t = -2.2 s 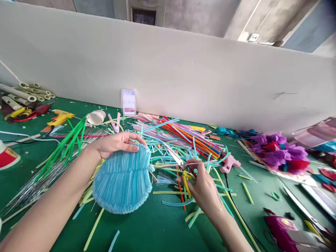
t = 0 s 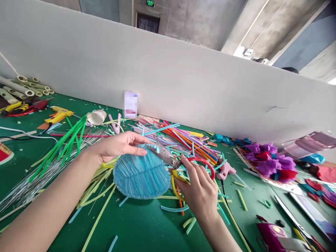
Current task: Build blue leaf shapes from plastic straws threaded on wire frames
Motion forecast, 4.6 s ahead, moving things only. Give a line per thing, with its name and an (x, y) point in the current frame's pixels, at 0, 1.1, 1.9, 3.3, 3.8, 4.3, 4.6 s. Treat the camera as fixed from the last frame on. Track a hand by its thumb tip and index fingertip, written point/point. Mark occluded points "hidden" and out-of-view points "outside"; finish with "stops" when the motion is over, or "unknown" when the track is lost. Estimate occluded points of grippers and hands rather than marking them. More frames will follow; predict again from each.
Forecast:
blue pipe-cleaner leaf on wire stem: (142, 174) (140, 175) (139, 174) (140, 178) (142, 178) (131, 159) (134, 166)
red and yellow handled scissors: (181, 168) (179, 166) (179, 159) (174, 161) (173, 165) (189, 182) (186, 194)
left hand: (149, 155)/(157, 146) (150, 155)/(156, 149) (150, 151)/(157, 145) (154, 152)/(159, 148) (154, 154)/(156, 152) (144, 142)/(144, 139) (150, 148)/(149, 150)
right hand: (177, 172)/(182, 157) (176, 168)/(180, 153) (177, 162)/(181, 151) (174, 163)/(177, 158) (168, 167)/(175, 162) (186, 177)/(193, 178) (179, 179)/(177, 174)

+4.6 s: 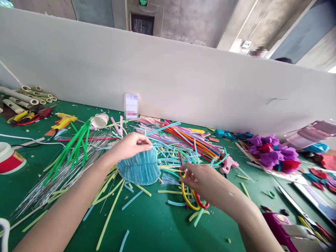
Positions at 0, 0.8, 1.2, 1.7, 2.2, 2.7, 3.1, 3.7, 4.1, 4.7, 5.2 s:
left hand: (153, 147)/(152, 149) (154, 147)/(154, 151) (153, 147)/(153, 150) (153, 147)/(153, 150) (153, 148)/(153, 151) (153, 148)/(153, 151) (152, 147)/(152, 150) (152, 146)/(152, 149) (154, 149)/(154, 150) (147, 148)/(143, 150) (153, 141)/(149, 143)
right hand: (183, 175)/(181, 171) (157, 150)/(158, 154) (157, 149)/(158, 156) (156, 151)/(156, 155) (155, 152)/(156, 155) (156, 152)/(157, 156) (156, 153)/(155, 154) (157, 152)/(157, 154) (156, 152)/(155, 154) (156, 152)/(156, 153) (159, 143)/(160, 147)

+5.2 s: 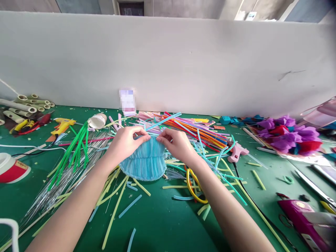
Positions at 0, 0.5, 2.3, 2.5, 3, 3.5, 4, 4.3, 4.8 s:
blue pipe-cleaner leaf on wire stem: (143, 160) (147, 122) (144, 133) (144, 134) (140, 133) (136, 129) (132, 125) (133, 126) (133, 123)
left hand: (151, 136)/(148, 139) (141, 123)/(140, 120) (142, 119)/(139, 115) (141, 118)/(139, 115) (137, 117)/(133, 114) (131, 113)/(127, 112) (126, 110)/(123, 108) stops
right hand: (158, 138)/(160, 142) (171, 120)/(168, 122) (159, 131)/(157, 139) (162, 130)/(156, 134) (165, 128)/(160, 133) (161, 133)/(157, 141) (160, 132)/(156, 138) (159, 131)/(158, 138) (152, 139)/(153, 140)

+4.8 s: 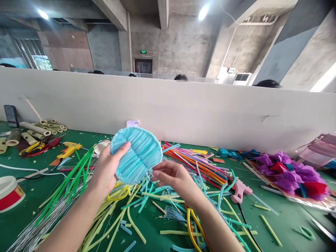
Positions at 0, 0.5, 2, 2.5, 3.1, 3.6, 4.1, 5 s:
blue pipe-cleaner leaf on wire stem: (136, 155) (139, 158) (139, 156) (155, 149) (160, 154) (159, 186) (163, 211) (155, 223)
left hand: (133, 143)/(129, 141) (136, 144)/(131, 142) (136, 148)/(135, 144) (148, 158)/(148, 154) (154, 170)/(152, 159) (149, 185)/(151, 186) (135, 187)/(136, 179) (138, 193)/(142, 192)
right hand: (153, 172)/(153, 171) (148, 173)/(147, 178) (161, 158)/(159, 159) (168, 154)/(164, 153) (173, 152)/(167, 150) (173, 175)/(169, 172) (176, 197)/(178, 189) (147, 176)/(148, 175)

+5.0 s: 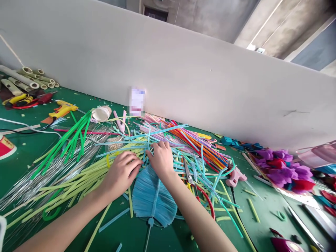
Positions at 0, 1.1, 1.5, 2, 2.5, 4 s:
blue pipe-cleaner leaf on wire stem: (155, 195) (155, 195) (156, 193) (157, 189) (176, 191) (152, 235)
short blue pipe-cleaner piece: hidden (158, 212) (155, 216) (153, 215) (199, 189) (166, 194)
left hand: (139, 165)/(144, 165) (143, 171)/(145, 170) (151, 212)/(148, 213) (139, 215)/(150, 213) (165, 171)/(163, 177) (160, 185)/(156, 192)
right hand: (149, 150)/(149, 150) (176, 213)/(170, 210) (172, 218)/(161, 214) (169, 222)/(158, 214) (199, 195)/(189, 185) (175, 202)/(171, 206)

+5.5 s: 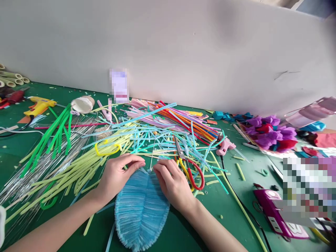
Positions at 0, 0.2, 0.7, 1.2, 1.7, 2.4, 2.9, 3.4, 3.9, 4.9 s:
blue pipe-cleaner leaf on wire stem: (142, 209) (139, 211) (141, 212) (142, 211) (141, 213) (141, 216) (140, 216) (138, 217) (145, 204) (144, 191)
short blue pipe-cleaner piece: (147, 171) (146, 170) (146, 171) (147, 171) (147, 172) (148, 174) (150, 173) (148, 173) (153, 168) (151, 160)
left hand: (144, 163)/(144, 164) (145, 161)/(146, 160) (143, 167)/(148, 167) (145, 172)/(149, 171) (146, 170)/(146, 175) (146, 174)/(146, 178) (149, 173)/(148, 173) (149, 174)/(145, 172) (142, 168)/(146, 171) (140, 162)/(140, 159)
right hand: (157, 171)/(151, 171) (156, 173)/(151, 173) (155, 171)/(153, 164) (159, 170)/(154, 168) (153, 176)/(150, 178) (157, 170)/(153, 175) (152, 171)/(155, 173) (149, 172)/(149, 174) (165, 160)/(166, 165) (172, 161)/(172, 163)

